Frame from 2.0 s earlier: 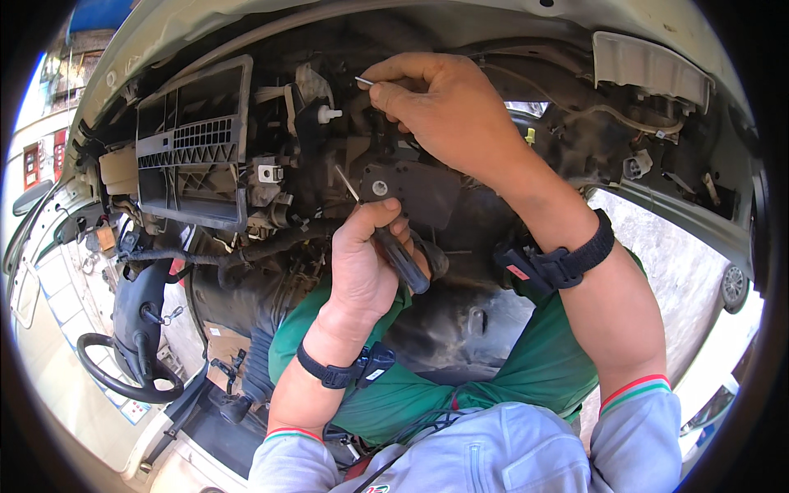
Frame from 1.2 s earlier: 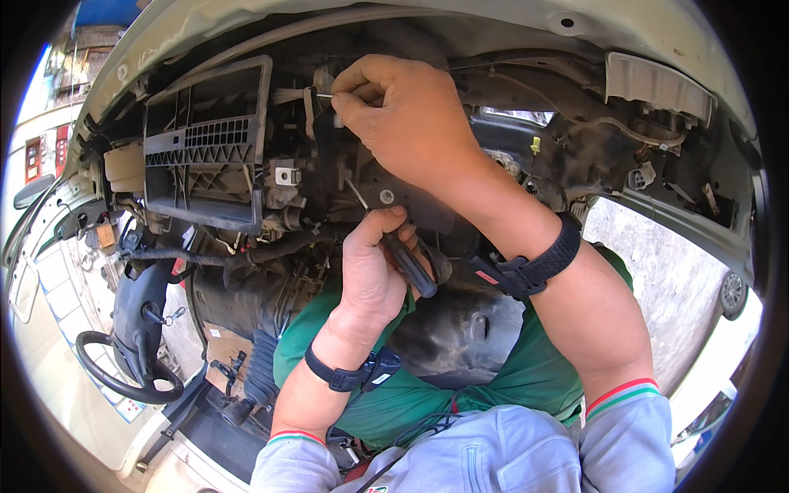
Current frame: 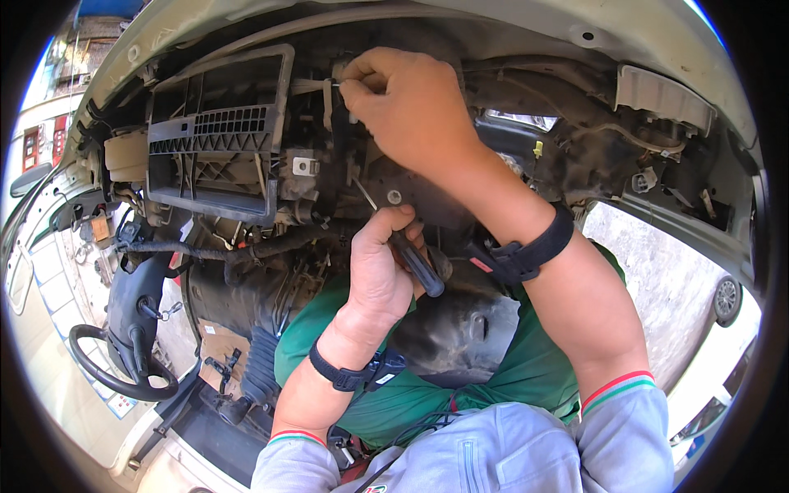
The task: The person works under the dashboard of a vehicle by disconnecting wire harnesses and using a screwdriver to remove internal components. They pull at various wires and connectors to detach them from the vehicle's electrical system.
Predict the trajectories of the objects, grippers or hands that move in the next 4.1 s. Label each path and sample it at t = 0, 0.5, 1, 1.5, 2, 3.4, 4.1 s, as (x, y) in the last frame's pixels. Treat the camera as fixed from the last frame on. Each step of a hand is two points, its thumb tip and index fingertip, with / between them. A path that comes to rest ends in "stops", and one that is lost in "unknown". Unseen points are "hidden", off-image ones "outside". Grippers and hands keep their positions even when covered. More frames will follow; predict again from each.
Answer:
black-handled screwdriver: (398, 239) (400, 235) (398, 234) (397, 235) (396, 233) (398, 237) (454, 303)
left hand: (406, 210)/(407, 217) (405, 205)/(407, 210) (402, 202)/(402, 208) (400, 200)/(398, 210) (397, 196)/(394, 212) (408, 216)/(427, 192) (453, 303)/(543, 258)
right hand: (359, 82)/(355, 82) (352, 78)/(363, 100) (353, 73)/(372, 91) (352, 76)/(361, 114) (356, 81)/(368, 100) (524, 183)/(514, 190) (537, 351)/(549, 313)

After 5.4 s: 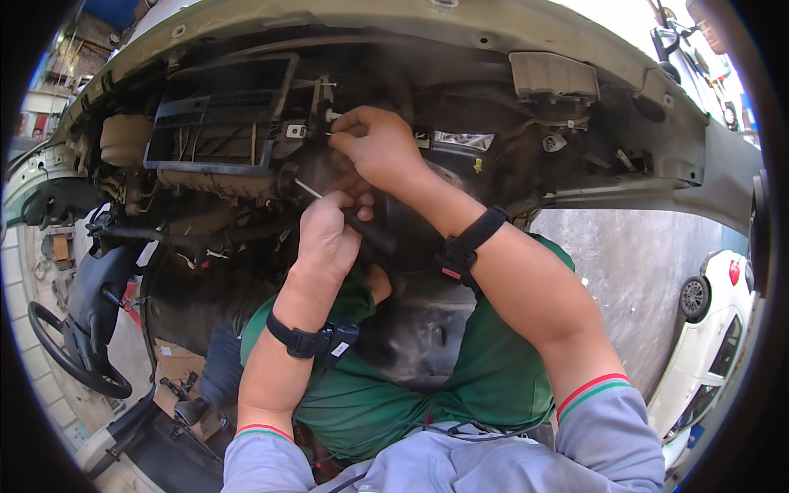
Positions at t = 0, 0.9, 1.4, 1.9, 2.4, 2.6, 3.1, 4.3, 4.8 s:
black-handled screwdriver: (346, 216) (340, 223) (335, 219) (330, 213) (331, 214) (331, 213) (336, 197) (341, 208) (337, 212)
small silver screw: hidden hidden hidden hidden hidden hidden (334, 170) (335, 147) hidden
left hand: (354, 199)/(360, 174) (346, 181)/(350, 183) (331, 173)/(341, 181) (331, 181)/(340, 171) (333, 175)/(336, 168) (327, 170)/(336, 166) (323, 168)/(348, 157) (337, 179)/(345, 164) (340, 191)/(338, 180)
right hand: (337, 140)/(338, 136) (317, 138)/(322, 142) (321, 140)/(323, 142) (320, 137)/(329, 145) (323, 131)/(328, 148) (334, 131)/(334, 135) (356, 172)/(349, 161) (343, 130)/(339, 139) (340, 129)/(330, 132)

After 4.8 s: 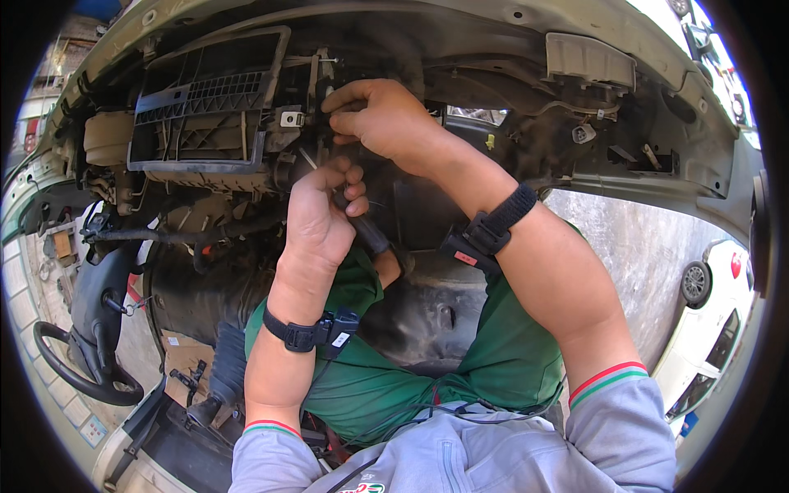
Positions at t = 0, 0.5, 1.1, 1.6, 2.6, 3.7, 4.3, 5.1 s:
black-handled screwdriver: (341, 201) (340, 202) (338, 202) (338, 202) (343, 199) (354, 179) (404, 129) (399, 122)
left hand: (344, 178)/(342, 165) (342, 178)/(341, 166) (341, 175)/(341, 162) (340, 175)/(341, 162) (337, 169)/(345, 159) (337, 142)/(363, 136) (384, 122)/(401, 123) (366, 111)/(387, 113)
right hand: (342, 108)/(331, 111) (342, 102)/(342, 99) (327, 110)/(326, 119) (324, 115)/(326, 121) (323, 121)/(329, 123) (347, 100)/(351, 134) (432, 141)/(436, 142) (436, 132)/(444, 115)

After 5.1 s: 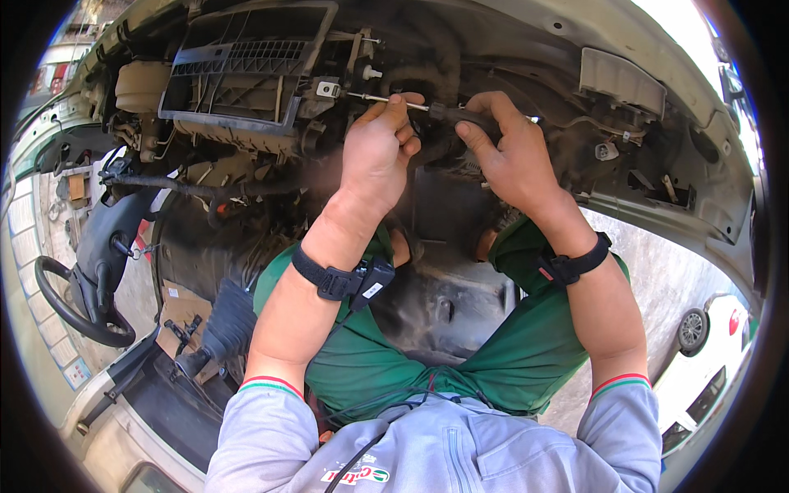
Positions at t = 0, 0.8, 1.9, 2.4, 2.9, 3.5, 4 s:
black-handled screwdriver: (432, 110) (425, 119) (441, 64) (444, 61) (443, 60) (428, 66) (423, 67)
left hand: (401, 95)/(421, 100) (396, 89)/(413, 101) (426, 58)/(439, 60) (430, 54)/(441, 56) (427, 51)/(438, 51) (408, 56)/(425, 59) (404, 53)/(416, 59)
right hand: (465, 125)/(475, 111) (460, 123)/(455, 141) (469, 74)/(468, 86) (471, 71)/(471, 74) (473, 69)/(471, 86) (465, 74)/(475, 74) (466, 71)/(472, 78)

